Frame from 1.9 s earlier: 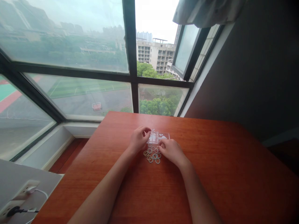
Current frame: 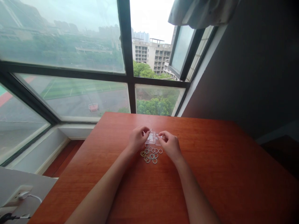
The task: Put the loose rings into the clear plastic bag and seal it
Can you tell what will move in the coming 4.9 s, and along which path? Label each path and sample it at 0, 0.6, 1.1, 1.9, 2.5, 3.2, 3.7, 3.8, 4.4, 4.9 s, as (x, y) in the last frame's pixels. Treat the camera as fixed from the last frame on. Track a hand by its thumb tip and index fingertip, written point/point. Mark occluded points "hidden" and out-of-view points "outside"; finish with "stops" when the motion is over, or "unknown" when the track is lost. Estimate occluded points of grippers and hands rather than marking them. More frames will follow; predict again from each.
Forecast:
small pale ring: (153, 150) (153, 150) (153, 149) (156, 136) (148, 131) hidden hidden hidden hidden hidden
small pale ring: (156, 151) (156, 151) (156, 151) (156, 151) (156, 151) (156, 151) (156, 151) (156, 151) (158, 138) (156, 138)
left hand: (149, 132)/(150, 133) (147, 132)/(148, 133) (147, 133)/(148, 133) (154, 137)/(155, 138) (147, 131)/(148, 131) (147, 132)/(148, 132) (148, 133)/(149, 133) (148, 133)/(150, 133) (153, 135)/(154, 136) (155, 139)/(156, 140)
right hand: (159, 137)/(159, 138) (156, 149)/(154, 148) (156, 149)/(155, 150) (158, 138)/(158, 139) (158, 138)/(158, 139) (159, 145)/(158, 146) (158, 151)/(157, 151) (158, 151)/(157, 151) (159, 138)/(158, 139) (159, 138)/(159, 138)

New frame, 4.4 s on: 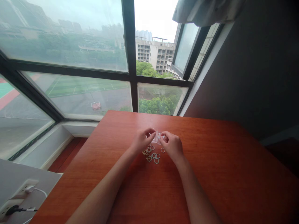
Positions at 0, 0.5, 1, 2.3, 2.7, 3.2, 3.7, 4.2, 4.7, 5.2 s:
small pale ring: (152, 147) (152, 147) (152, 147) hidden (154, 146) (160, 138) (158, 136) (151, 129) hidden hidden
left hand: (155, 134)/(156, 135) (158, 137)/(158, 139) (157, 138)/(158, 139) (149, 131)/(149, 131) (149, 131)/(150, 132) (154, 133)/(154, 134) (158, 136)/(158, 137) (151, 130)/(151, 130) (148, 130)/(149, 129) (148, 131)/(150, 130)
right hand: (161, 137)/(161, 138) (161, 137)/(161, 137) (161, 137)/(161, 137) (154, 146)/(152, 146) (155, 148)/(155, 148) (161, 138)/(160, 138) (161, 136)/(161, 136) (163, 136)/(162, 136) (165, 142)/(163, 142) (165, 149)/(164, 149)

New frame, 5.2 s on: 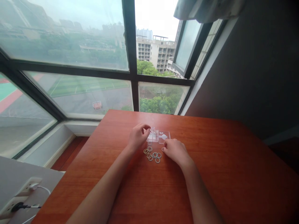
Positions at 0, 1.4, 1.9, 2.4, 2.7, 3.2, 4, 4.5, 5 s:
small white ring: (163, 149) (153, 131) hidden hidden hidden hidden hidden hidden hidden
small pale ring: hidden hidden (150, 148) (150, 148) (150, 148) (151, 149) (158, 137) (157, 135) (150, 133)
left hand: (148, 130)/(150, 130) (152, 131)/(152, 132) (149, 130)/(150, 129) (146, 130)/(148, 130) (146, 131)/(148, 130) (145, 131)/(147, 130) (151, 134)/(153, 134) (156, 137)/(156, 138) (149, 134)/(150, 136)
right hand: (166, 148)/(165, 148) (162, 137)/(161, 136) (161, 139)/(160, 138) (158, 143)/(156, 144) (152, 148)/(150, 147) (153, 150)/(150, 149) (158, 139)/(157, 139) (159, 137)/(158, 138) (158, 141)/(157, 141)

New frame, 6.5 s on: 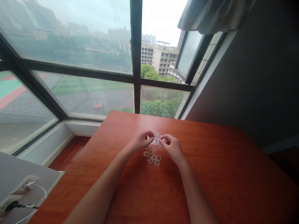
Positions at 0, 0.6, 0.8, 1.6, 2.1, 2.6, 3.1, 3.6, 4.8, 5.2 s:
small white ring: (159, 158) (159, 158) (159, 158) (159, 158) (159, 156) (158, 154) (159, 152) (160, 139) (149, 133) hidden
left hand: (154, 139)/(155, 140) (154, 139)/(154, 141) (150, 137)/(150, 138) (148, 136)/(149, 137) (150, 137)/(151, 137) (150, 137)/(152, 137) (150, 137)/(152, 138) (159, 140)/(159, 142) (147, 135)/(148, 136) (149, 135)/(150, 136)
right hand: (160, 140)/(160, 141) (160, 141)/(160, 141) (160, 141)/(159, 141) (161, 152)/(159, 153) (162, 154)/(161, 157) (162, 154)/(159, 156) (162, 151)/(160, 152) (162, 141)/(160, 140) (159, 149)/(157, 149) (157, 157)/(155, 159)

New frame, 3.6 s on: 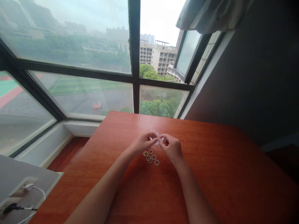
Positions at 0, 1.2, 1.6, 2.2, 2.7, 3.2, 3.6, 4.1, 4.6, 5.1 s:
small white ring: (159, 138) (148, 133) hidden hidden hidden hidden hidden hidden hidden hidden
small pale blue ring: (154, 157) (154, 157) (154, 156) (161, 139) (158, 140) (148, 134) hidden hidden hidden hidden
small cream ring: (156, 162) (156, 162) (156, 162) (156, 162) (156, 162) (156, 162) (156, 162) (159, 155) (160, 140) (159, 139)
left hand: (158, 139)/(158, 142) (147, 135)/(148, 135) (148, 135)/(150, 135) (151, 135)/(152, 136) (158, 141)/(157, 143) (148, 135)/(148, 136) (147, 135)/(148, 136) (147, 135)/(148, 136) (150, 136)/(151, 137) (159, 140)/(158, 143)
right hand: (161, 140)/(160, 140) (158, 148)/(157, 149) (156, 157)/(154, 158) (162, 140)/(161, 140) (161, 140)/(161, 140) (161, 140)/(161, 140) (160, 147)/(159, 149) (160, 156)/(160, 157) (161, 142)/(160, 142) (162, 140)/(160, 139)

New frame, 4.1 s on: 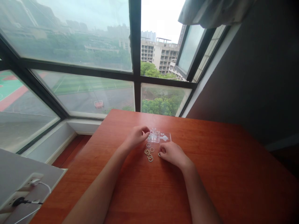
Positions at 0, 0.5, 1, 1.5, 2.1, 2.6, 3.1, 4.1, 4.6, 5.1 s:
small cream ring: (160, 154) (161, 138) (160, 137) (152, 133) hidden hidden hidden hidden hidden hidden
small cream ring: (152, 150) (152, 150) (152, 150) (152, 150) (152, 150) (150, 146) (154, 142) (151, 133) hidden hidden
left hand: (148, 134)/(149, 134) (151, 134)/(152, 135) (160, 139)/(159, 141) (152, 134)/(152, 135) (148, 133)/(149, 134) stops
right hand: (162, 154)/(161, 155) (163, 140)/(161, 140) (163, 139)/(161, 138) (164, 138)/(162, 137) (162, 139)/(160, 139) (151, 147)/(152, 148) (154, 145)/(154, 145) (160, 136)/(160, 137) (154, 151)/(154, 153) (157, 153)/(156, 155)

